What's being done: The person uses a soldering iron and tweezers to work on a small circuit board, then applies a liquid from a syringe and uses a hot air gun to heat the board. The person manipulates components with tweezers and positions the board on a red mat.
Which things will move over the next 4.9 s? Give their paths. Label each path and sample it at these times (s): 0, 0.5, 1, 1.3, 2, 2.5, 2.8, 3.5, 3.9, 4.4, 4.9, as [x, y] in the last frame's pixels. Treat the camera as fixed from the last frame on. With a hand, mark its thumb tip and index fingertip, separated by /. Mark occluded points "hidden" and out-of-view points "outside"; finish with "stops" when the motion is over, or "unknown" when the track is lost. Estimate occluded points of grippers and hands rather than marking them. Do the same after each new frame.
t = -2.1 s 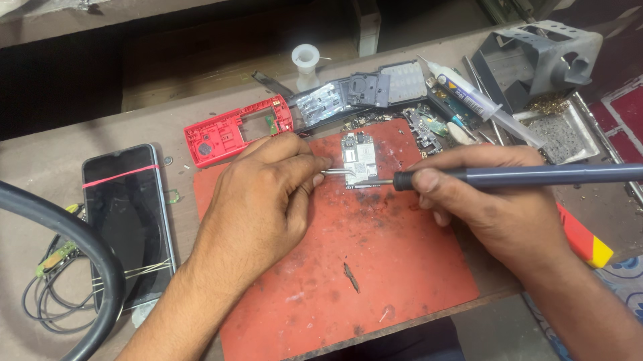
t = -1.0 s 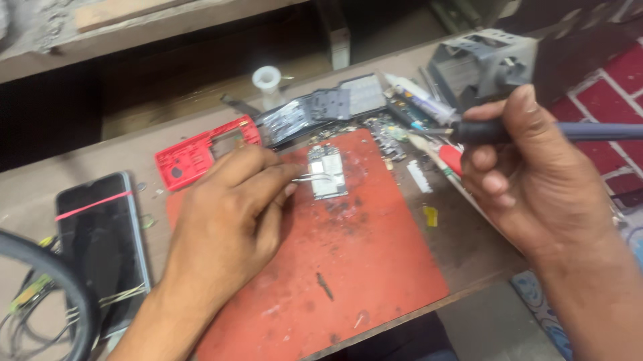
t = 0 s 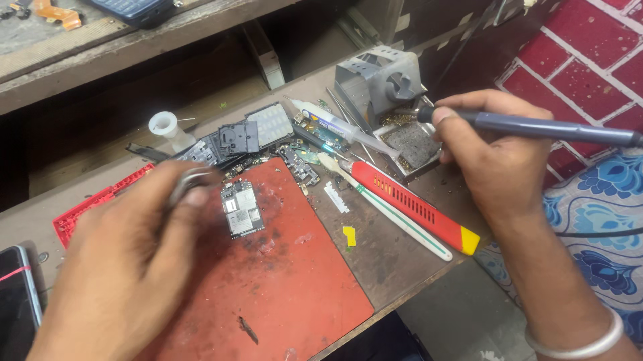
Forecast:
blue soldering iron: [517, 125] [495, 144] [498, 145] [491, 143] [522, 145] [392, 198] [368, 224] [342, 273] [342, 272] [349, 243] [348, 247]
curved metal tweezers: [189, 179] [385, 97] [384, 98] [384, 98] [262, 127] [198, 231] [204, 239] [205, 238] [205, 238] stops
left hand: [201, 193]/[205, 177] [357, 109]/[391, 68] [354, 113]/[388, 73] [354, 115]/[387, 74] [276, 136]/[278, 94] [189, 242]/[198, 217] [189, 254]/[196, 234] [194, 250]/[200, 234] stops
right hand: [442, 110]/[439, 104] [429, 116]/[434, 106] [431, 124]/[432, 111] [433, 119]/[437, 105] [499, 127]/[482, 147] [321, 204]/[312, 198] [299, 237]/[291, 218] [265, 262]/[274, 243] [263, 261]/[272, 242] [276, 246]/[279, 233] [274, 247]/[279, 233]

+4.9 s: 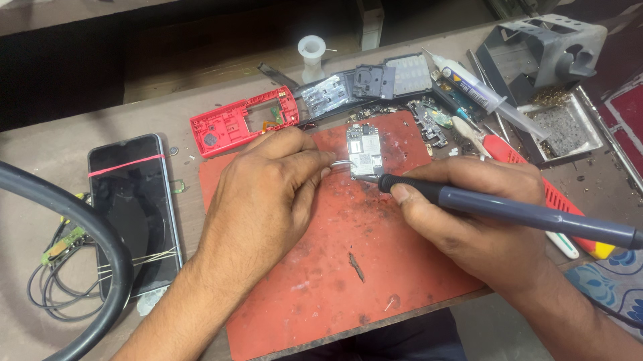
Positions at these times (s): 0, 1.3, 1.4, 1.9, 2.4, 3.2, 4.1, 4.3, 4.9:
blue soldering iron: [492, 207] [502, 192] [502, 193] [499, 195] [500, 195] [505, 189] outside outside outside
curved metal tweezers: [335, 163] [336, 164] [336, 164] [336, 164] [336, 165] [337, 165] [336, 159] [354, 140] [570, 29]
left hand: [318, 175]/[329, 160] [319, 176]/[330, 159] [319, 175]/[330, 160] [319, 176]/[330, 159] [319, 176]/[330, 159] [319, 176]/[333, 158] [323, 173]/[332, 156] [353, 150]/[363, 126] [563, 38]/[601, 4]
right hand: [403, 190]/[409, 178] [415, 184]/[409, 182] [415, 184]/[409, 182] [409, 186]/[408, 182] [411, 186]/[408, 181] [414, 185]/[412, 182] [612, 124]/[575, 118] outside/[614, 113] [597, 96]/[602, 87]

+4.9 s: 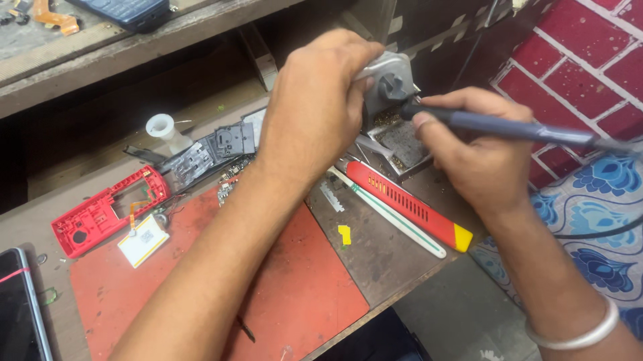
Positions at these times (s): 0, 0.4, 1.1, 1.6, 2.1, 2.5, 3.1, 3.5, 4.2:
blue soldering iron: [497, 125] [484, 134] [478, 141] [479, 140] [483, 132] [482, 128] [483, 132] [479, 131] [475, 146]
left hand: [367, 78]/[381, 48] [362, 79]/[375, 63] [363, 81]/[375, 65] [363, 80]/[375, 66] [363, 80]/[375, 63] [361, 81]/[371, 67] [362, 82]/[372, 68] [362, 80]/[371, 66] [258, 112]/[259, 82]
right hand: [421, 114]/[425, 105] [415, 117]/[415, 104] [407, 121]/[409, 112] [408, 121]/[410, 113] [414, 114]/[414, 105] [415, 115]/[414, 105] [415, 114]/[413, 108] [412, 117]/[408, 109] [459, 132]/[431, 139]

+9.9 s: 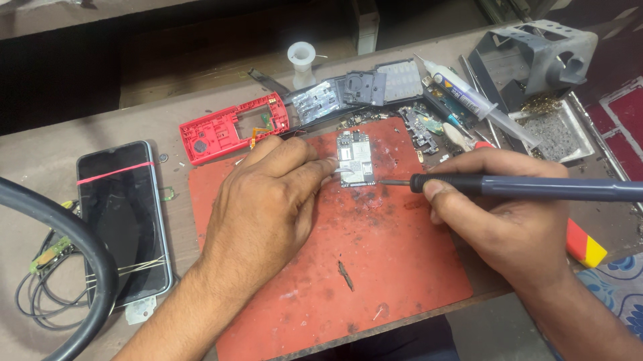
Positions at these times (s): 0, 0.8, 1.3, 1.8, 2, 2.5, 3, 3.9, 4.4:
blue soldering iron: [519, 188] [518, 186] [516, 188] [510, 189] [512, 187] [546, 188] outside outside [624, 90]
curved metal tweezers: [340, 170] [339, 171] [339, 171] [340, 172] [339, 171] [337, 167] [335, 167] [352, 151] [492, 159]
left hand: [317, 186]/[329, 169] [318, 188]/[330, 168] [318, 187]/[330, 167] [318, 188]/[330, 168] [321, 188]/[330, 169] [314, 179]/[331, 157] [321, 182]/[330, 158] [352, 162]/[356, 147] [403, 149]/[398, 133]
right hand: [437, 184]/[432, 175] [434, 185]/[432, 178] [432, 187]/[430, 177] [428, 190]/[425, 177] [431, 187]/[428, 177] [463, 177]/[459, 160] outside [587, 63]/[593, 67] [479, 186]/[493, 152]

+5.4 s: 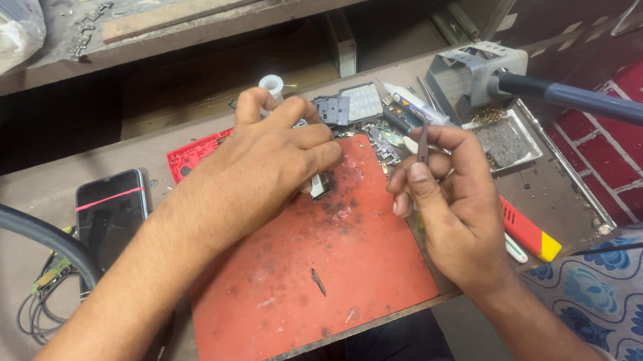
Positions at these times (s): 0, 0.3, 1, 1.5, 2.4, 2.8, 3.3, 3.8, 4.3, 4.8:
curved metal tweezers: [423, 150] [430, 149] [389, 174] [381, 180] [376, 178] [375, 180] [363, 180] [360, 185] [389, 148] [370, 160]
small circuit board: [318, 185] [332, 170] [332, 184] [328, 181] [332, 183] [335, 185] [335, 187] [336, 188] [337, 182] [331, 181]
left hand: [305, 167]/[323, 160] [320, 176]/[324, 154] [319, 184]/[326, 170] [318, 189]/[326, 147] [318, 193]/[327, 153] [320, 193]/[329, 152] [323, 194]/[329, 155] stops
right hand: [416, 168]/[414, 139] [422, 167]/[420, 135] [391, 190]/[388, 165] [385, 194]/[384, 176] [380, 190]/[379, 177] [384, 192]/[381, 179] [380, 200]/[376, 187] [374, 202]/[369, 198] [373, 165]/[382, 131] [350, 168]/[361, 93]

